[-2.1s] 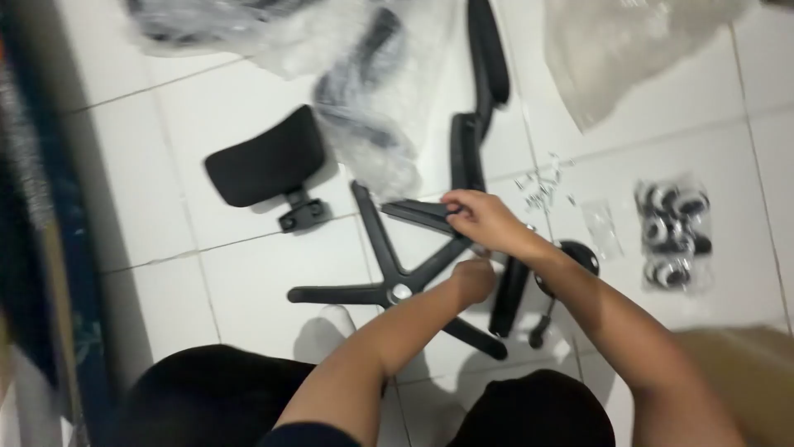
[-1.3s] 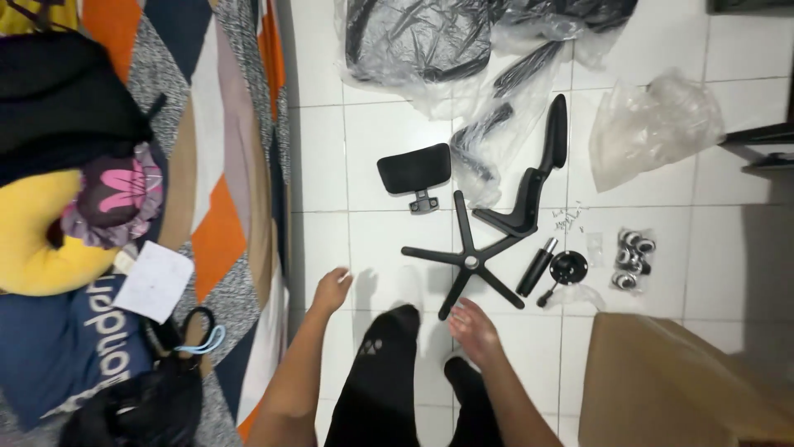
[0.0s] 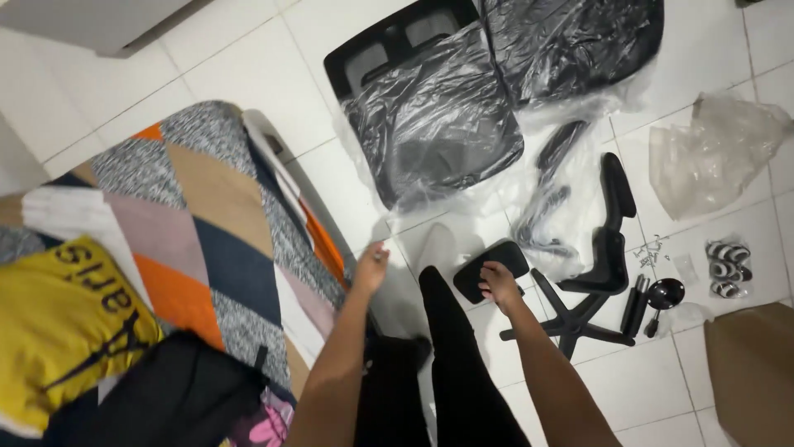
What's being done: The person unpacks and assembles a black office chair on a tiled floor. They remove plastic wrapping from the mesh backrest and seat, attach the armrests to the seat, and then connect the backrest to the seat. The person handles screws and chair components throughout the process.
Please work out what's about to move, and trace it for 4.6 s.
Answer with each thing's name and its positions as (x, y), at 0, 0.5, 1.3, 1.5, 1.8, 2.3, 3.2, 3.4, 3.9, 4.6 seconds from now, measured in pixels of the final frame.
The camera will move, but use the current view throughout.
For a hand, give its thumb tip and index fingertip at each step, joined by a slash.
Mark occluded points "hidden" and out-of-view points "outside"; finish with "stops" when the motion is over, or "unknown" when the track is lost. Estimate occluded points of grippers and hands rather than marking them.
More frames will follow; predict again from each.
clear plastic wrapping bag: (432, 130) (432, 130) (482, 159) (488, 167) (481, 165) (527, 237) (637, 224) stops
left hand: (389, 249)/(382, 242) (369, 117)/(357, 107) (386, 153)/(378, 152) (391, 150)/(387, 153) (389, 134)/(387, 130) (385, 76)/(385, 79) (344, 169)/(349, 155) (343, 152)/(350, 144) (319, 79)/(323, 68) (301, 41)/(319, 45)
right hand: (481, 269)/(480, 263) (435, 206)/(448, 195) (403, 189)/(414, 179) (419, 204)/(438, 192) (434, 207)/(451, 206) (579, 308)/(582, 307) (565, 184)/(591, 189) (571, 150)/(603, 134) (588, 101)/(601, 84) (560, 214)/(580, 193)

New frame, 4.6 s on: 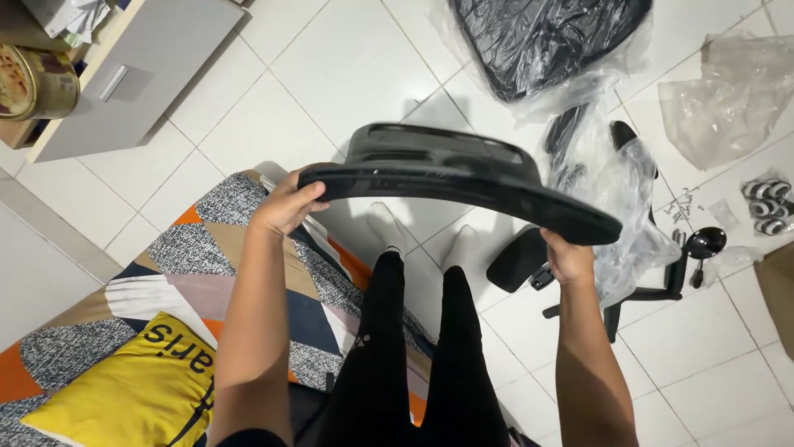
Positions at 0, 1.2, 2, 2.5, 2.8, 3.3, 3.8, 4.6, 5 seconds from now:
left hand: (325, 183)/(334, 170) (352, 246)/(362, 239) (351, 229)/(351, 215) (342, 223)/(343, 198) (351, 222)/(338, 196) (349, 191)/(329, 172) (340, 228)/(339, 230) (373, 216)/(361, 200) (366, 188)/(356, 178)
right hand: (544, 231)/(555, 211) (565, 280)/(551, 255) (537, 270)/(541, 243) (535, 235)/(524, 221) (489, 248)/(493, 219) (437, 231)/(452, 197) (493, 227)/(490, 218) (496, 215)/(493, 214) (467, 189)/(468, 192)

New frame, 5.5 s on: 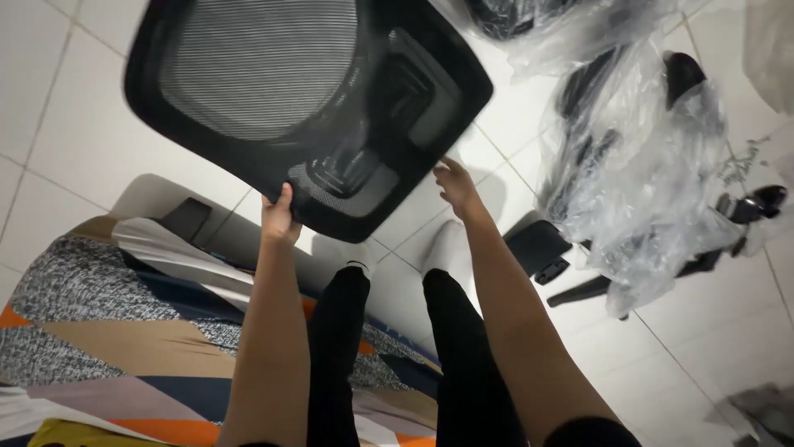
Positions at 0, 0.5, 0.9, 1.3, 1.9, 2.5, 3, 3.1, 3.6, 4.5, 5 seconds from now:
black padded seat cushion: (527, 15) (527, 15) (527, 15) (527, 15) (527, 15) (527, 15) (527, 15) (527, 15) (527, 15) (527, 15) outside
clear plastic wrapping bag: (552, 31) (552, 31) (552, 31) outside outside (570, 76) (638, 266) (637, 260) (598, 247) (631, 162) (631, 162)
left hand: (289, 188)/(280, 176) (318, 193)/(311, 187) (428, 126)/(426, 119) (576, 8)/outside (670, 153)/(651, 140) (570, 131)/(534, 125) (741, 362)/(733, 342) (750, 369)/(760, 348) (706, 258)/(701, 216) (488, 123)/(475, 114) (448, 92)/(430, 84)
right hand: (436, 168)/(444, 159) (517, 143)/(524, 127) (608, 56)/(609, 63) outside (633, 6)/(596, 8) (625, 152)/(597, 143) (775, 338)/(743, 285) (784, 363)/(754, 304) (747, 277)/(722, 245) outside outside

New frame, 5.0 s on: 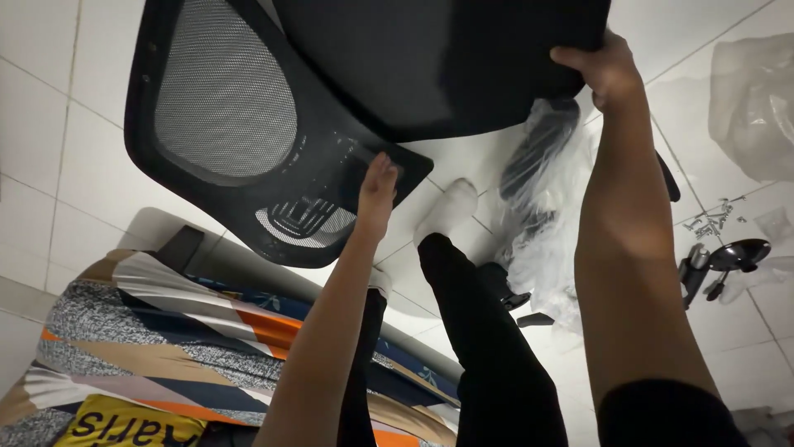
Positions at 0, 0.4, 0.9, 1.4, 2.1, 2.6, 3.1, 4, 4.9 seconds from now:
black padded seat cushion: (440, 56) (503, 86) (599, 296) (448, 334) (440, 348) (441, 363) (447, 373) (423, 364) (498, 359)
left hand: (388, 170)/(381, 157) (376, 185)/(377, 171) (415, 326)/(423, 298) outside/(440, 437) outside outside/(370, 425) outside/(362, 423) outside/(351, 427) (443, 440)/(438, 408)
right hand: (557, 55)/(571, 25) (640, 67)/(670, 34) (606, 420)/(644, 416) outside outside/(547, 428) outside/(525, 433) outside/(524, 436) outside outside

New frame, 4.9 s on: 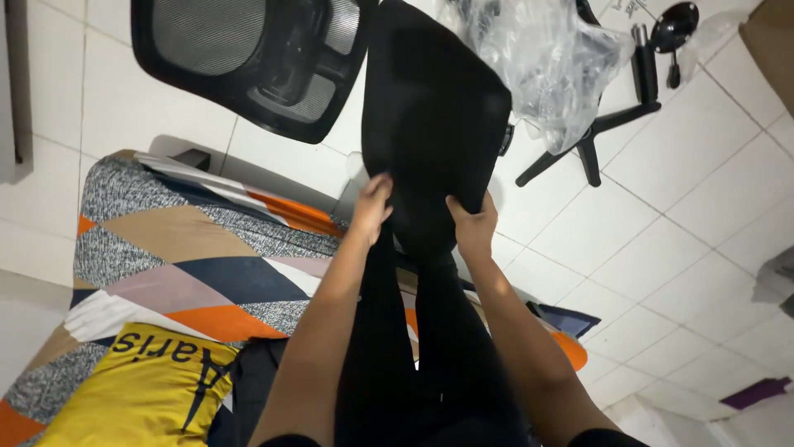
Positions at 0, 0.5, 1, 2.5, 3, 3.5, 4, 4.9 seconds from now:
black padded seat cushion: (432, 124) (436, 134) (411, 121) (323, 77) (349, 118) (376, 149) (422, 123) (367, 101)
left hand: (387, 181)/(386, 173) (345, 201)/(358, 199) (332, 197)/(351, 198) (297, 151)/(274, 128) (286, 187)/(282, 170) (265, 225)/(273, 213) (315, 189)/(298, 179) (348, 224)/(328, 182)
right hand: (450, 196)/(465, 184) (473, 190)/(477, 179) (421, 153)/(437, 142) (383, 171)/(384, 164) (444, 182)/(454, 171) (481, 182)/(467, 165) (471, 187)/(483, 148) (381, 150)/(360, 154)

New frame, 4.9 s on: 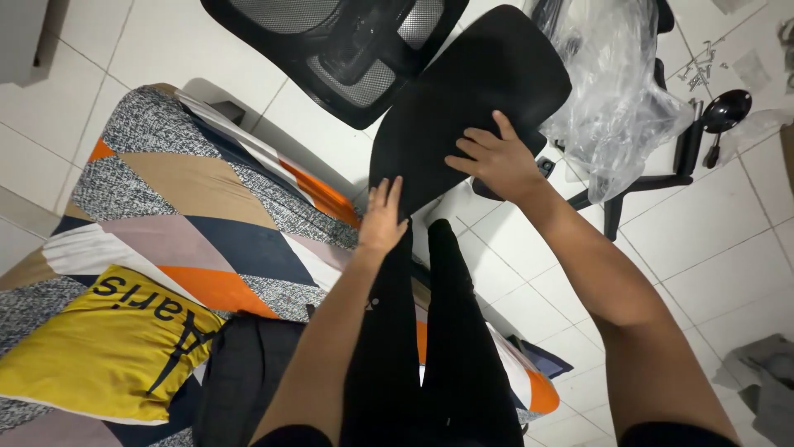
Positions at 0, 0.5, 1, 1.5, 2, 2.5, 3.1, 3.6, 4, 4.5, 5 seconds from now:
black padded seat cushion: (469, 106) (473, 95) (482, 94) (484, 93) (481, 92) (448, 84) (443, 146) (503, 180) (496, 177) (464, 160) (444, 147)
left hand: (405, 224)/(398, 176) (428, 213)/(420, 166) (424, 210)/(418, 162) (424, 209)/(416, 160) (434, 199)/(416, 148) (405, 165)/(396, 122) (429, 218)/(415, 191) (485, 261)/(474, 235) (480, 256)/(490, 235) (460, 238)/(470, 218) (430, 190)/(438, 179)
right hand: (475, 160)/(452, 158) (494, 152)/(523, 130) (452, 145)/(498, 133) (449, 142)/(494, 125) (441, 139)/(490, 121) (453, 175)/(465, 155) (505, 236)/(502, 218) (529, 226)/(530, 202) (529, 215)/(525, 200) (505, 203)/(506, 194) (470, 168)/(472, 160)

